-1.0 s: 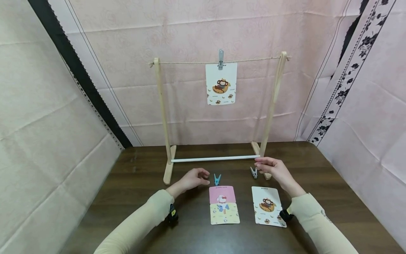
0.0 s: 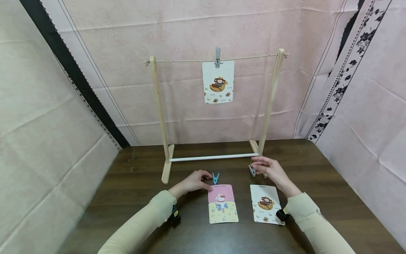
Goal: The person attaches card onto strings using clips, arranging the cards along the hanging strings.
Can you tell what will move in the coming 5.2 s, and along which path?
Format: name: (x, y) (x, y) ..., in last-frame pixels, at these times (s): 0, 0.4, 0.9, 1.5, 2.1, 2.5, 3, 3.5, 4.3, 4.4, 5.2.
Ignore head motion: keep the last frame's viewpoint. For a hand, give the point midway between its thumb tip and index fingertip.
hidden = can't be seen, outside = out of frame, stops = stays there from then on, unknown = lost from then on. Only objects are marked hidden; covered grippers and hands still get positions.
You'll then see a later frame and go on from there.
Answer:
pink and yellow Hello Kitty card: (223, 203) (223, 203) (223, 204) (220, 204) (218, 205) (218, 206) (218, 208) (218, 208) (212, 210) stops
left hand: (211, 183) (213, 185) (213, 186) (211, 188) (210, 189) (211, 190) (210, 191) (209, 191) (204, 192) stops
right hand: (251, 162) (252, 162) (252, 163) (251, 163) (246, 163) (242, 164) (234, 168) (227, 169) (220, 174) (220, 176) (221, 179)

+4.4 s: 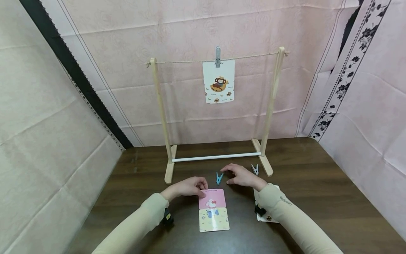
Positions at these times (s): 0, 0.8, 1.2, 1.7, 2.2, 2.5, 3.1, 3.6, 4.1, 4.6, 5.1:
pink and yellow Hello Kitty card: (213, 210) (213, 210) (213, 209) (214, 210) (214, 210) (214, 210) (215, 209) (214, 210) (214, 209) (211, 206) (208, 198)
blue clothespin: (219, 179) (220, 179) (222, 180) (222, 180) (222, 180) (222, 179) (221, 178) (224, 177) (228, 172) (231, 169) (235, 167)
right hand: (222, 176) (224, 178) (225, 181) (226, 182) (225, 182) (225, 181) (223, 177) (224, 174) (227, 169) (230, 165) (233, 164)

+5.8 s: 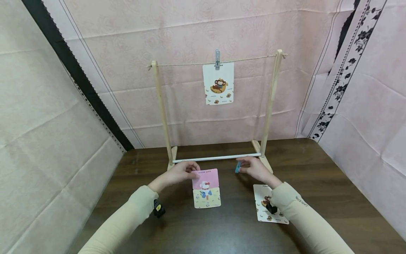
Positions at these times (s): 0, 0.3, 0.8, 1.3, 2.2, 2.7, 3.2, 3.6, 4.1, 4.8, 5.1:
pink and yellow Hello Kitty card: (206, 188) (204, 184) (204, 183) (204, 185) (198, 172) (196, 157) (190, 141) (183, 128) (179, 117) (180, 103) (181, 96)
blue clothespin: (238, 167) (238, 167) (239, 168) (241, 168) (240, 167) (242, 165) (244, 164) stops
left hand: (198, 174) (196, 171) (196, 172) (197, 179) (191, 166) (189, 150) (182, 134) (176, 122) (170, 111) (171, 96) (171, 88)
right hand: (236, 164) (236, 164) (236, 165) (238, 165) (237, 164) (240, 162) (242, 162) stops

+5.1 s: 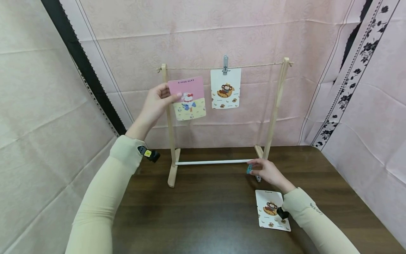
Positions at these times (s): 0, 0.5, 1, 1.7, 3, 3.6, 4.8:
blue clothespin: (249, 169) (251, 170) (253, 171) (254, 172) (267, 146) (271, 123) (273, 71)
left hand: (179, 91) (181, 86) (182, 84) stops
right hand: (247, 167) (248, 168) (251, 168) (252, 170) (265, 143) (269, 118) (270, 66)

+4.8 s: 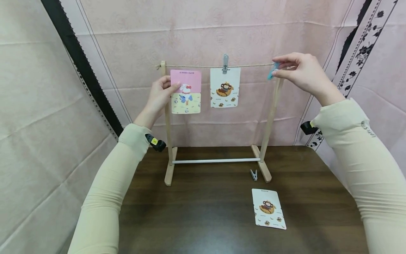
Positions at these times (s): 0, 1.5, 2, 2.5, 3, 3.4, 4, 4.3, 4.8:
blue clothespin: (273, 71) (246, 47) (234, 47) (223, 46) (210, 54) (207, 58) (202, 59) (201, 60) (193, 62)
right hand: (270, 66) (246, 40) (233, 38) (222, 37) (209, 46) (205, 48) (201, 49) (200, 50) (192, 51)

